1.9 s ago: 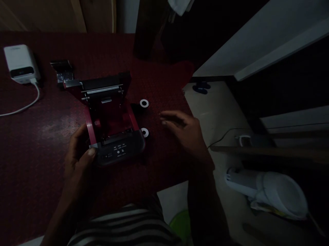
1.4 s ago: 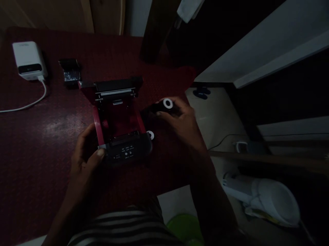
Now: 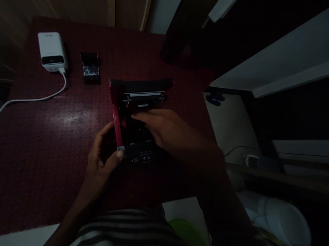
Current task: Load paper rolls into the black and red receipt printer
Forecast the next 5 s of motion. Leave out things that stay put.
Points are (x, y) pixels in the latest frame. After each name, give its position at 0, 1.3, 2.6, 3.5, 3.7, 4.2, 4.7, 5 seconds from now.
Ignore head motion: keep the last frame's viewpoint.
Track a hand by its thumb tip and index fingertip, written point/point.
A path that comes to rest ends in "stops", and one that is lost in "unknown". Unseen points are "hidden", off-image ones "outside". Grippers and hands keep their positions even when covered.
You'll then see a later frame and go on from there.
black paper roll with white end: (137, 126) hidden hidden hidden hidden (156, 127) (174, 109) (170, 110)
left hand: (123, 146)/(115, 123) (127, 132)/(118, 111) (121, 143)/(115, 120) (125, 150)/(116, 121) (125, 148)/(116, 120) (125, 147)/(115, 120) (126, 146)/(118, 122) (126, 145)/(118, 122)
right hand: (143, 127)/(123, 129) (154, 149)/(143, 143) (161, 152)/(171, 132) (135, 119)/(126, 123) (134, 120)/(125, 124) (156, 127)/(143, 124) (162, 111)/(165, 105) (162, 116)/(163, 106)

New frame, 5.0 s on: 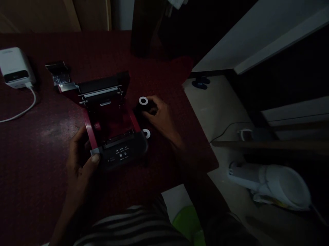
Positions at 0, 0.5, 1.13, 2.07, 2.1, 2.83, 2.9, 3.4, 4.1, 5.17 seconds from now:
black paper roll with white end: (146, 134) (147, 134) (123, 124) (109, 127) (108, 127) (106, 133) (107, 133) hidden hidden (108, 136)
left hand: (100, 147)/(91, 126) (100, 148)/(90, 125) (98, 151)/(88, 126) (99, 151)/(87, 126) (99, 151)/(87, 126) (58, 110)/(58, 84) (52, 100)/(66, 86) (97, 133)/(84, 115) (94, 144)/(87, 123) (99, 146)/(89, 123)
right hand: (140, 112)/(140, 102) (147, 140)/(141, 131) (131, 128)/(112, 123) unknown

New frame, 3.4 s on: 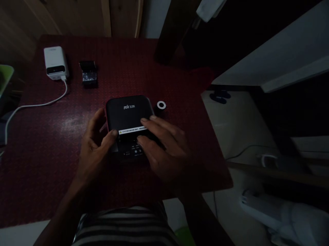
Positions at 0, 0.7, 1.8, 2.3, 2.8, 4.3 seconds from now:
black paper roll with white end: hidden hidden (131, 129) (131, 129) (125, 122) (163, 138)
left hand: (118, 125)/(108, 108) (113, 135)/(109, 115) (117, 138)/(110, 116) (115, 141)/(109, 116) stops
right hand: (144, 136)/(133, 141) (157, 141)/(157, 126) (152, 144)/(155, 131) (139, 125)/(128, 125) (130, 123)/(124, 125) (169, 123)/(168, 111)

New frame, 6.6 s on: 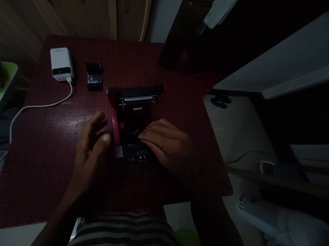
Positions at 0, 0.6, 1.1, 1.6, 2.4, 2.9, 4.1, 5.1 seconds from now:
black paper roll with white end: (135, 131) hidden hidden hidden hidden (135, 130) (161, 122) (163, 114)
left hand: (108, 131)/(104, 111) (123, 128)/(113, 109) (123, 137)/(118, 116) (120, 144)/(116, 121) (121, 145)/(118, 124) (123, 146)/(117, 123) (122, 146)/(116, 122) (120, 146)/(115, 125)
right hand: (142, 136)/(137, 146) (148, 145)/(140, 146) (148, 147)/(135, 146) (163, 151)/(157, 137) (161, 153)/(165, 137) (160, 139)/(152, 132) (158, 126)/(156, 118) (169, 127)/(173, 113)

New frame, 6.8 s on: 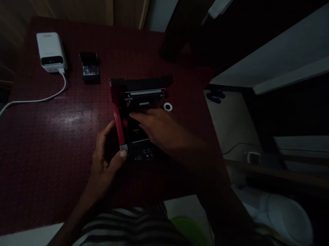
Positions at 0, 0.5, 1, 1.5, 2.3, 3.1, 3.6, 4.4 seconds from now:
black and red receipt printer: (141, 126) (144, 127) (150, 132) (146, 133) (145, 131) (145, 128) (142, 127) (141, 126)
left hand: (126, 147)/(116, 120) (121, 143)/(115, 121) (102, 67)/(124, 79) (129, 133)/(119, 114) unknown

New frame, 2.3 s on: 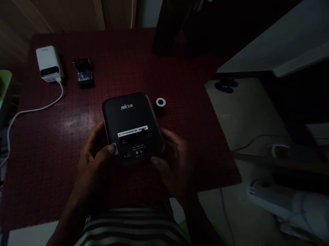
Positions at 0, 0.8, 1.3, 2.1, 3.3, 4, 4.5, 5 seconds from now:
black and red receipt printer: (132, 128) (131, 125) (127, 124) (126, 123) (130, 124) (128, 125) stops
black paper roll with white end: (159, 106) (159, 106) (159, 106) (159, 106) (159, 106) (201, 99) (128, 120) (128, 122)
black paper roll with white end: hidden (130, 127) (130, 127) (126, 122) (164, 137) (164, 137) hidden hidden
right hand: (150, 154)/(162, 129) (144, 155)/(158, 130) (151, 127)/(142, 121) (133, 123)/(125, 122) (179, 135)/(172, 125) (185, 111)/(184, 95) (140, 121)/(127, 123) (134, 118)/(124, 121)

